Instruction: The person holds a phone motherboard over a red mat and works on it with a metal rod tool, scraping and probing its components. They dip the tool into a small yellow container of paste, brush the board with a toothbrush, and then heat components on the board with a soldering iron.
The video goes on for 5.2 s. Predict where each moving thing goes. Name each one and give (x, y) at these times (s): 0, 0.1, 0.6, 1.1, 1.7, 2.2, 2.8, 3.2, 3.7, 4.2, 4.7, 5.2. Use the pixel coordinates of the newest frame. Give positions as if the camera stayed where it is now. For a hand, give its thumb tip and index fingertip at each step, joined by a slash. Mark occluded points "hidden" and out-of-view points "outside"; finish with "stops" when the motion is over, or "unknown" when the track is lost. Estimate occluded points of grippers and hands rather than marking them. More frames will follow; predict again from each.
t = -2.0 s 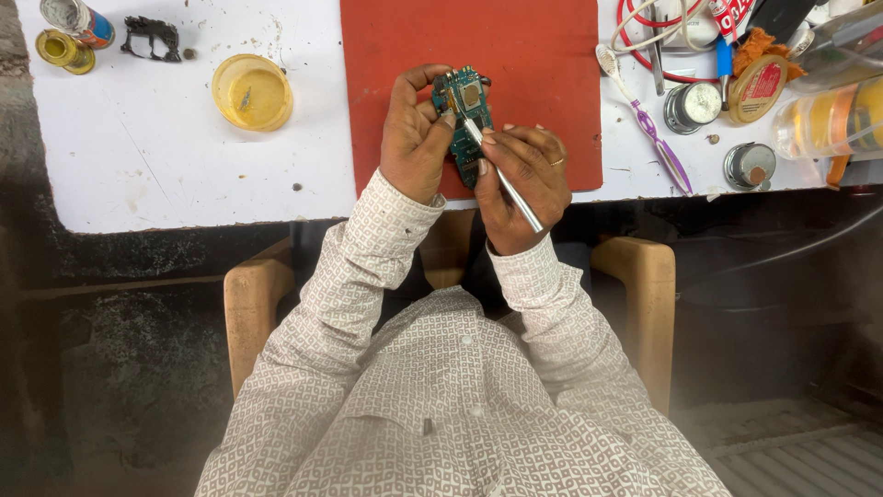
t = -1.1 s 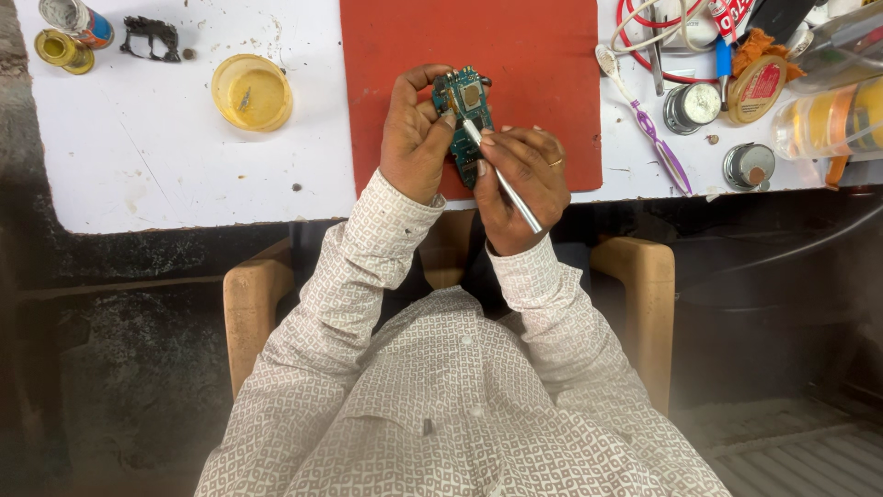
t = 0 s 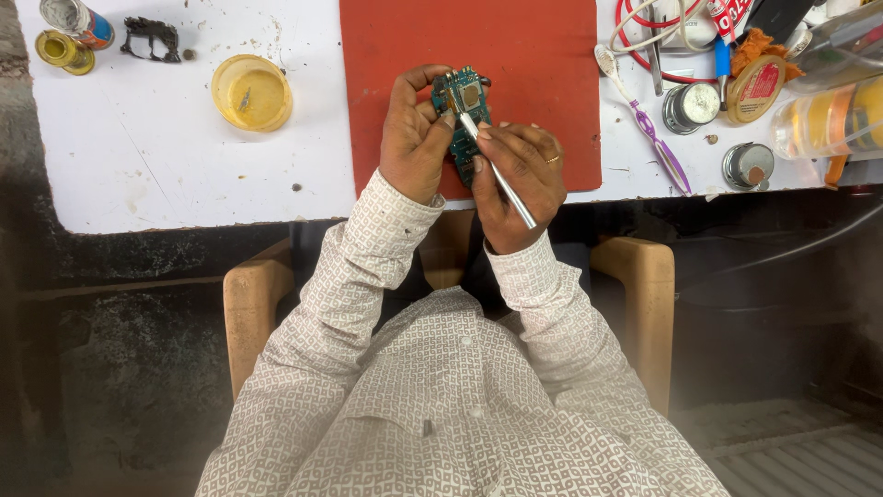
green phone motherboard: (466, 127) (465, 127) (465, 111) (466, 87) (472, 61) stops
silver craft knife: (494, 164) (498, 162) (667, 96) (643, 117) (660, 118) stops
purple and white toothbrush: (643, 120) (643, 120) (643, 120) (643, 120) (669, 66) (625, 120) (485, 94) (493, 99) (491, 94) (489, 95) (630, 141) (652, 76)
small oval phone speaker: (486, 83) (484, 81) (482, 65) (484, 36) (496, 10) (496, 8) hidden hidden hidden hidden (503, 3) (499, 8)
left hand: (447, 115)/(442, 70) (448, 113)/(441, 71) (446, 94)/(442, 47) (450, 56)/outside (478, 35)/outside (481, 30)/outside (482, 29)/outside (483, 33)/outside (479, 31)/outside unknown
right hand: (478, 153)/(479, 135) (484, 149)/(487, 129) (634, 71)/(627, 74) (619, 136)/(643, 112) (658, 78)/(685, 59) (623, 154)/(630, 122) (506, 155)/(506, 102) (511, 161)/(512, 109) (509, 155)/(513, 99) (506, 155)/(509, 101) (624, 194)/(637, 150) (652, 114)/(668, 79)

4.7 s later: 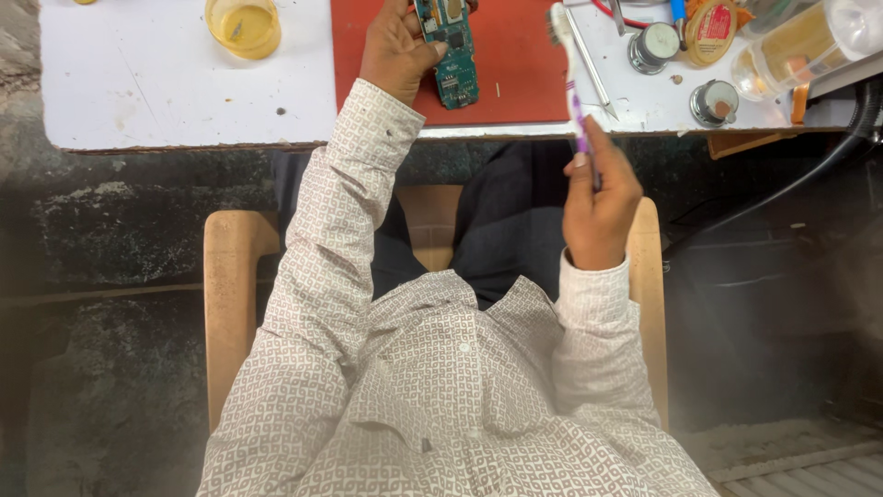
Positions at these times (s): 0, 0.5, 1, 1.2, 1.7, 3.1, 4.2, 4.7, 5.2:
green phone motherboard: (451, 47) (448, 46) (451, 60) (452, 66) (453, 75) (456, 84) (452, 73) stops
silver craft knife: (590, 65) (590, 65) (590, 65) (590, 65) (590, 65) (590, 65) (590, 65) (590, 65) (630, 51)
purple and white toothbrush: (575, 97) (596, 62) (592, 45) (588, 50) (592, 56) (599, 48) stops
small oval phone speaker: (472, 6) (469, 10) (470, 27) (469, 35) (469, 60) (500, 73) (504, 63) stops
left hand: (452, 35)/outside (453, 44)/outside (452, 72)/outside (444, 85)/(420, 13) (441, 120)/(427, 51) (463, 138)/(454, 78) (441, 109)/(438, 65) (266, 99)/(124, 26) (281, 101)/(166, 31)
right hand: (583, 156)/(588, 117) (603, 99)/(612, 68) (594, 71)/(607, 45) (590, 81)/(605, 58) (597, 99)/(616, 79) (511, 96)/(499, 65) (502, 196)/(518, 169) (665, 168)/(683, 158) (669, 108)/(679, 95)

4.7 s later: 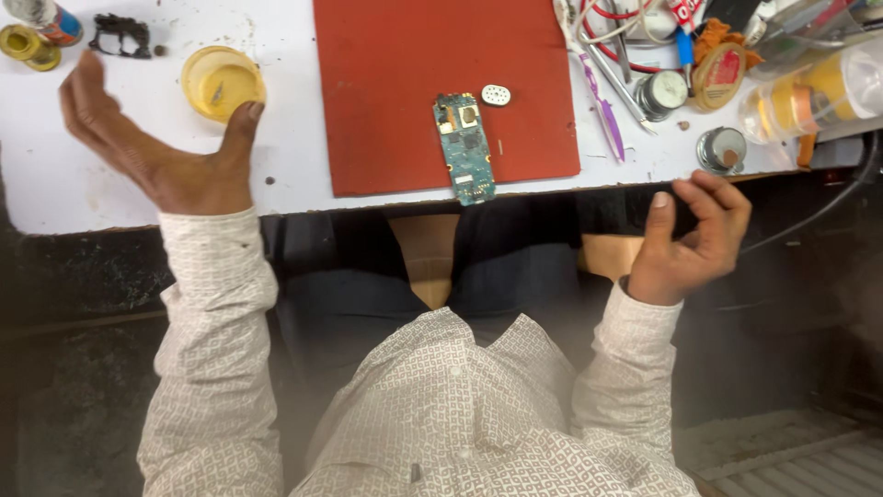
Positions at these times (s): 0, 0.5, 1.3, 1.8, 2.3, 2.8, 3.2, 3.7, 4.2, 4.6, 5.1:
silver craft knife: (621, 88) (629, 90) (725, 153) (522, 215) (414, 174) (388, 171) (461, 156) (515, 171) (534, 147) (519, 145) (517, 147)
small yellow paste container: (222, 84) (222, 84) (196, 65) (337, 117) (349, 124) (352, 127) (335, 109) (223, 73) (200, 84) stops
left hand: (251, 127)/(96, 69) (266, 125)/(141, 60) (274, 98)/(170, 47) (374, 153)/(307, 67) (384, 161)/(319, 75) (385, 161)/(319, 81) (378, 147)/(297, 69) (285, 100)/(179, 54) (252, 125)/(152, 72) (260, 132)/(142, 65) (260, 125)/(144, 62)
right hand: (658, 193)/(676, 185) (662, 131)/(673, 119) (715, 156)/(722, 119) (523, 182)/(538, 172) (405, 153)/(411, 139) (375, 153)/(383, 134) (523, 128)/(486, 131) (543, 148)/(532, 139) (523, 134)/(535, 121) (508, 133)/(518, 121) (506, 132)/(513, 121)

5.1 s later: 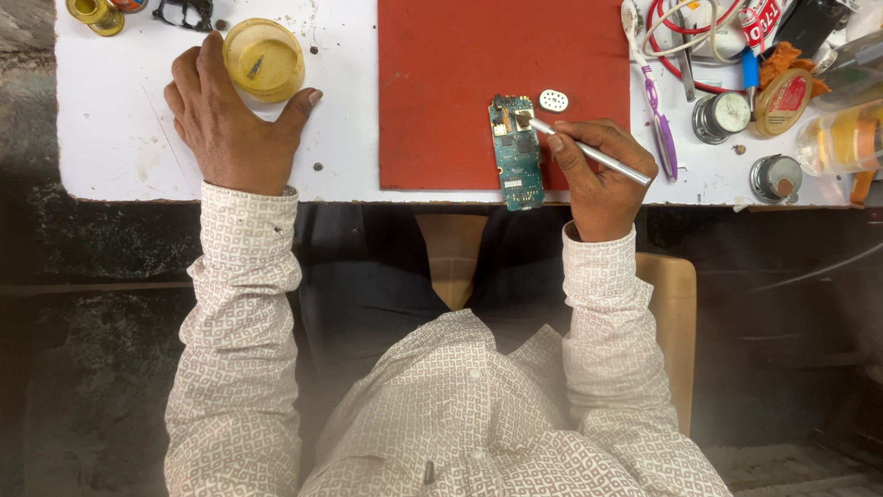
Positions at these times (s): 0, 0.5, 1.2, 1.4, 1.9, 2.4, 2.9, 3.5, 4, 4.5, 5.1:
silver craft knife: (585, 149) (603, 154) (525, 187) (503, 169) (574, 150) (560, 165) (526, 163) (552, 157) (514, 160) (616, 155) (582, 160)
small yellow paste container: (262, 61) (273, 53) (430, 124) (428, 126) (410, 107) (413, 110) (425, 117) (426, 118) (431, 120) (230, 48) (202, 58)
left hand: (310, 105)/(212, 35) (328, 94)/(239, 27) (406, 145)/(417, 94) (410, 143)/(424, 98) (419, 140)/(379, 74) (420, 139)/(385, 74) (417, 146)/(407, 85) (418, 146)/(407, 84) (420, 145)/(412, 86) (281, 77)/(190, 35) (474, 203)/(470, 149)
right hand: (554, 133)/(561, 123) (574, 139)/(582, 133) (497, 171)/(504, 153) (480, 159)/(483, 139) (585, 139)/(556, 140) (539, 156)/(537, 141) (505, 159)/(503, 148) (538, 147)/(532, 136) (496, 158)/(493, 149) (616, 145)/(604, 137) (560, 152)/(569, 141)

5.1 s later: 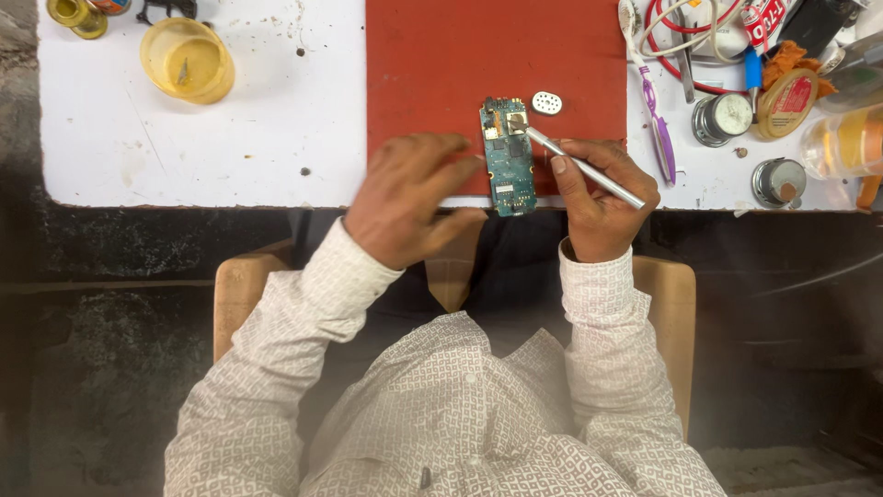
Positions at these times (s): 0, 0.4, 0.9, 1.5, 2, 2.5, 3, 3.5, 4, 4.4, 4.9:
silver craft knife: (579, 164) (571, 162) (573, 162) (577, 172) (579, 180) (578, 181) (572, 170) (563, 170) (557, 172) (573, 186) (576, 188)
left hand: (468, 209)/(463, 154) (491, 229)/(492, 162) stops
right hand: (557, 156)/(567, 145) (548, 155)/(557, 143) (549, 156)/(557, 142) (555, 162)/(563, 154) (554, 169)/(564, 161) (552, 171)/(564, 162) (550, 162)/(559, 151) (540, 164)/(547, 150) (537, 169)/(544, 152) (551, 178)/(559, 166) (550, 178)/(562, 167)

